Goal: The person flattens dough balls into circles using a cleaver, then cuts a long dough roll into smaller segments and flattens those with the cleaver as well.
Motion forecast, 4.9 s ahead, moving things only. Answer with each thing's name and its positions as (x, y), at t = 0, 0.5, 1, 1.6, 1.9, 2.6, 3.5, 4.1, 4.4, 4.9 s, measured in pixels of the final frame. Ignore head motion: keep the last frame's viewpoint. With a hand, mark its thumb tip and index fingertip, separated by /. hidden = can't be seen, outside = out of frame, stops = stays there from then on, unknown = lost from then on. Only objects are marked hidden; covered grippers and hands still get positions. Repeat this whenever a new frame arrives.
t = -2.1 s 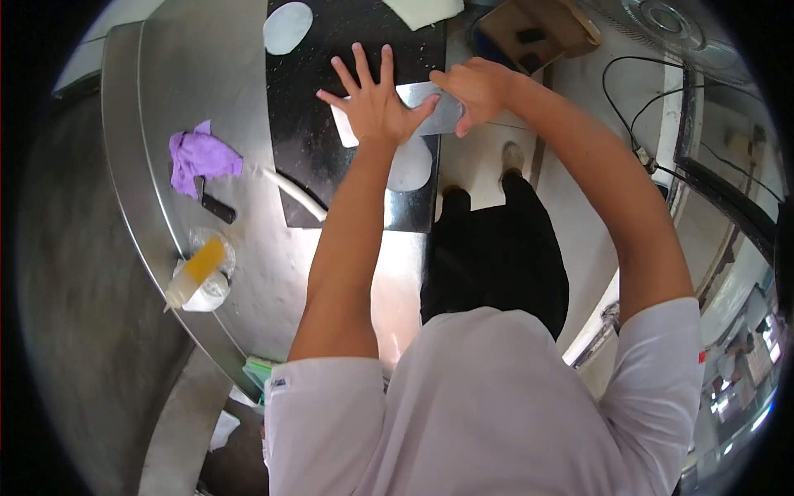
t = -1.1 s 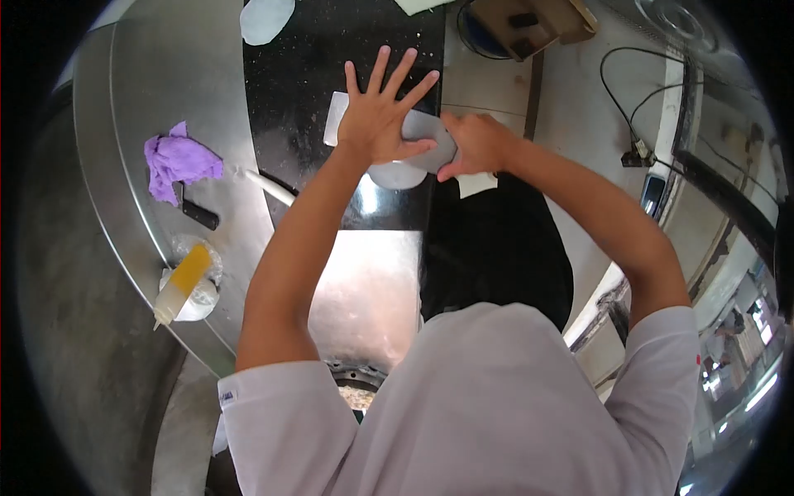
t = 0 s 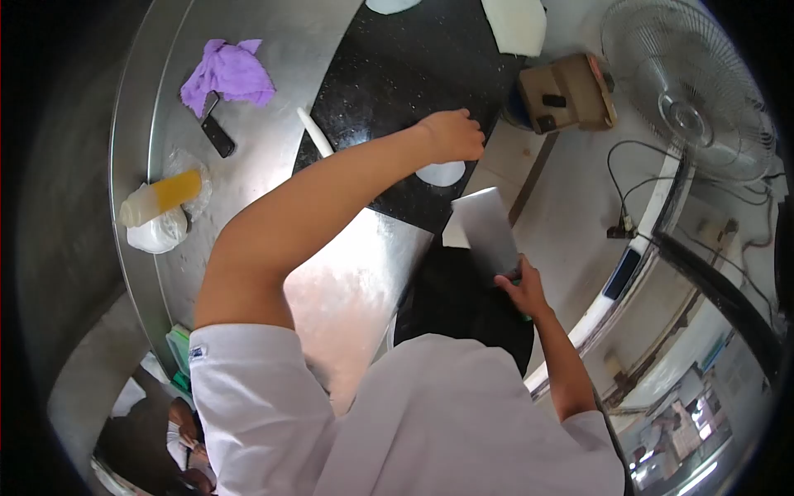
steel cleaver with green handle: (488, 233) (455, 173) (459, 124) (455, 87) (363, 104) (352, 151) (541, 128) (523, 33) (534, 42) (584, 72)
long white dough roll: (315, 133) (315, 133) (311, 112) (306, 89) (323, 148) (310, 132) (333, 125) stops
round white dough wrapper: (440, 170) (440, 174) (420, 31) outside outside hidden hidden hidden hidden hidden
round white dough wrapper: hidden hidden hidden hidden hidden (321, 186) (443, 160) hidden hidden hidden
left hand: (457, 148)/(467, 147) (438, 161)/(455, 149) (414, 39)/(418, 22) (300, 94)/(290, 78) (332, 190)/(318, 177) (328, 182)/(316, 178) (431, 149)/(426, 121) (495, 141)/(463, 86) (500, 149)/(466, 98) (499, 145)/(479, 96)
right hand: (497, 271)/(509, 251) (462, 194)/(473, 168) (497, 153)/(500, 128) (504, 96)/(498, 80) (414, 86)/(409, 72) (406, 155)/(397, 137) (550, 177)/(558, 165) (540, 61)/(538, 76) (542, 53)/(546, 80) (576, 105)/(578, 94)

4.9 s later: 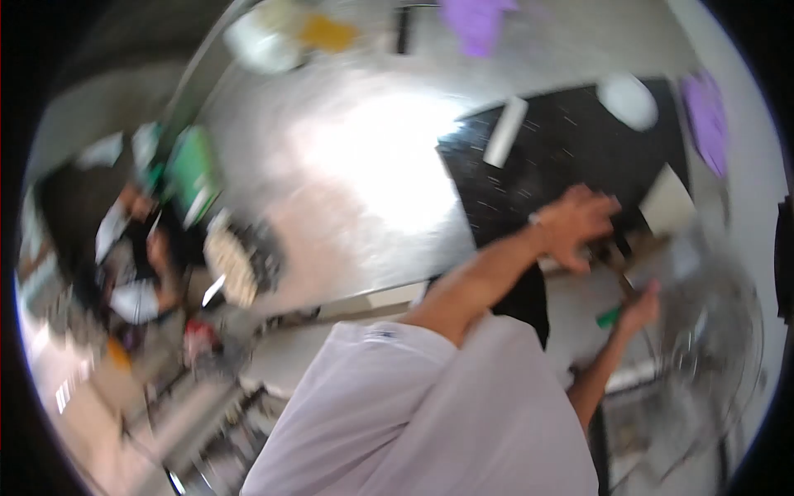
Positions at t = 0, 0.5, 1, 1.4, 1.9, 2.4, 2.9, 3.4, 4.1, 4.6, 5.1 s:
steel cleaver with green handle: (667, 273) (566, 269) (562, 235) (555, 238) (558, 239) (558, 248) (572, 241) (587, 229) (580, 240) (587, 229) (597, 223)
left hand: (584, 266)/(606, 226) (593, 177)/(575, 137) (574, 242)/(609, 202) (570, 249)/(613, 217) (566, 263)/(612, 240) (564, 267)/(609, 248) (586, 255)/(624, 222) (602, 244)/(636, 203) (591, 251)/(630, 215) (592, 237)/(639, 219) (608, 235)/(655, 220)
right hand: (642, 285)/(649, 278) (544, 303)/(560, 295) (547, 263)/(576, 254) (531, 264)/(560, 256) (531, 266)/(561, 262) (533, 270)/(565, 263) (552, 270)/(583, 259) (579, 262)/(607, 242) (567, 269)/(597, 246) (564, 253)/(599, 240) (574, 247)/(605, 238)

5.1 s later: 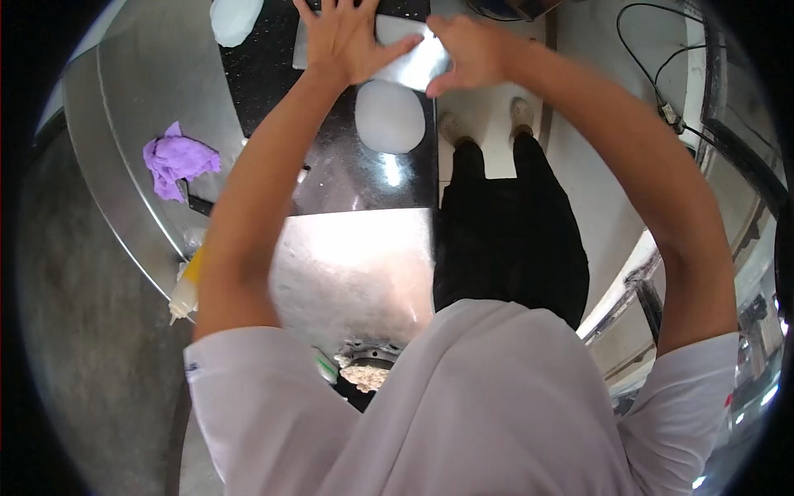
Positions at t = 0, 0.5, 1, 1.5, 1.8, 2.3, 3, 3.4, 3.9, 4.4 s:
steel cleaver with green handle: (395, 52) (414, 0) (518, 116) (417, 163) (416, 117) (371, 32) (366, 25) (367, 22) (346, 75) (353, 137)
stack of round dough wrappers: (234, 17) (234, 17) (234, 17) (234, 17) (234, 17) (234, 17) (246, 8) (217, 48) (278, 341) (283, 391)
round white dough wrapper: (390, 117) (390, 117) (390, 117) (369, 151) (300, 44) (236, 34) hidden hidden hidden hidden
left hand: (415, 36)/outside (386, 62)/outside (387, 88)/(410, 80) (366, 143)/(366, 126) (294, 63)/(280, 38) (210, 63)/(186, 60) (221, 10)/(226, 5) (212, 60)/(205, 58) (281, 335)/(278, 342) (282, 402)/(285, 399)
right hand: (432, 88)/(437, 31) (411, 29)/outside (540, 172)/(553, 144) (456, 190)/(460, 151) (468, 149)/(481, 119) (434, 26)/(437, 5) (425, 16)/outside (428, 22)/outside (399, 92)/(395, 71) (393, 156)/(394, 133)

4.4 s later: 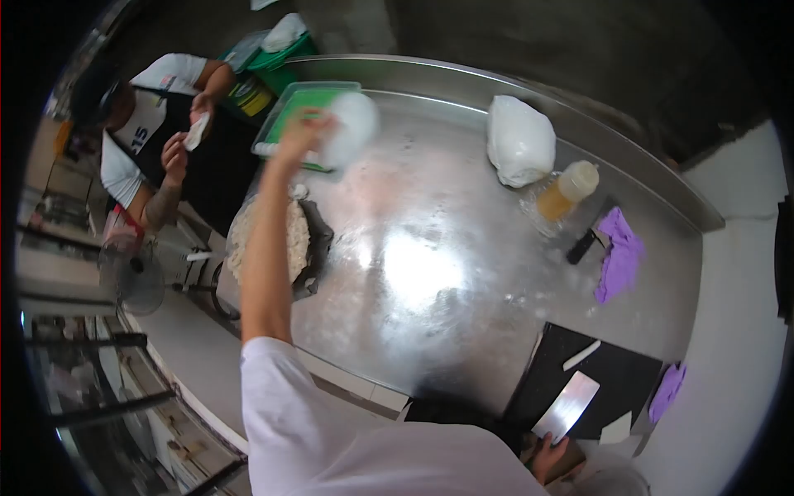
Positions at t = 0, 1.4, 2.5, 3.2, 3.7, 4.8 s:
steel cleaver with green handle: (566, 408) (578, 370) (579, 461) (627, 445) (571, 472) (573, 420)
small white dough piece: hidden (568, 362) (555, 417) stops
left hand: (331, 114)/(324, 112) (564, 362)/(571, 358) (567, 425)/(575, 411) (567, 441)/(588, 414) (605, 425)/(615, 403) (575, 428)/(609, 413)
right hand: (553, 427)/(557, 426) (580, 398)/(588, 389) (561, 473)/(559, 472) (616, 448)/(605, 446) (559, 474)/(544, 481) (552, 433)/(567, 435)

